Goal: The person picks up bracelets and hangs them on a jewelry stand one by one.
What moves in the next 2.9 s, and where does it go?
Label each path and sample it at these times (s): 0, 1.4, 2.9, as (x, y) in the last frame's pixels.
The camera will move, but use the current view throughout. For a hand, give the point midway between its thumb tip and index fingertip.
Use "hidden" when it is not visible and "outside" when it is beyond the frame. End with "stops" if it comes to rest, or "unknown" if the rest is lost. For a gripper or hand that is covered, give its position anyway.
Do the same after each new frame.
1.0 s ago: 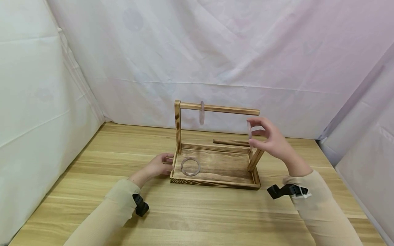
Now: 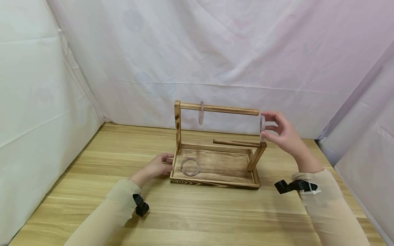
pale pink translucent bangle: (262, 126) (264, 117) hidden
right hand: (262, 124) (265, 112) unknown

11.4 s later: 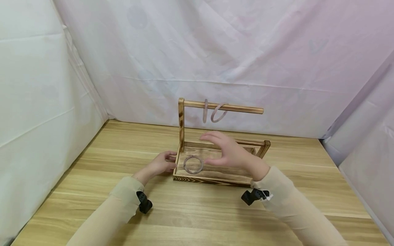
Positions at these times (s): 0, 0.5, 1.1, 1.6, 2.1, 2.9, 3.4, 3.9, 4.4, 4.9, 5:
right hand: (202, 151) (194, 159) (188, 163) (188, 163) (187, 164) (186, 166) (184, 166) (184, 166) (186, 163) stops

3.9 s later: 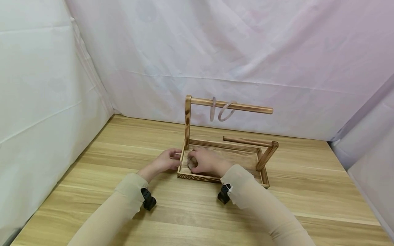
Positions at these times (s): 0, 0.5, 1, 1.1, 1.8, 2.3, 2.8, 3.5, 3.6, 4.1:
pale lavender translucent bangle: (193, 162) (194, 161) (194, 161) (194, 160) (194, 159) (197, 156) (202, 152) (215, 143) (217, 142) hidden
right hand: (189, 164) (191, 161) (191, 162) (191, 162) (192, 161) (196, 156) (201, 152) (212, 141) (214, 140) unknown

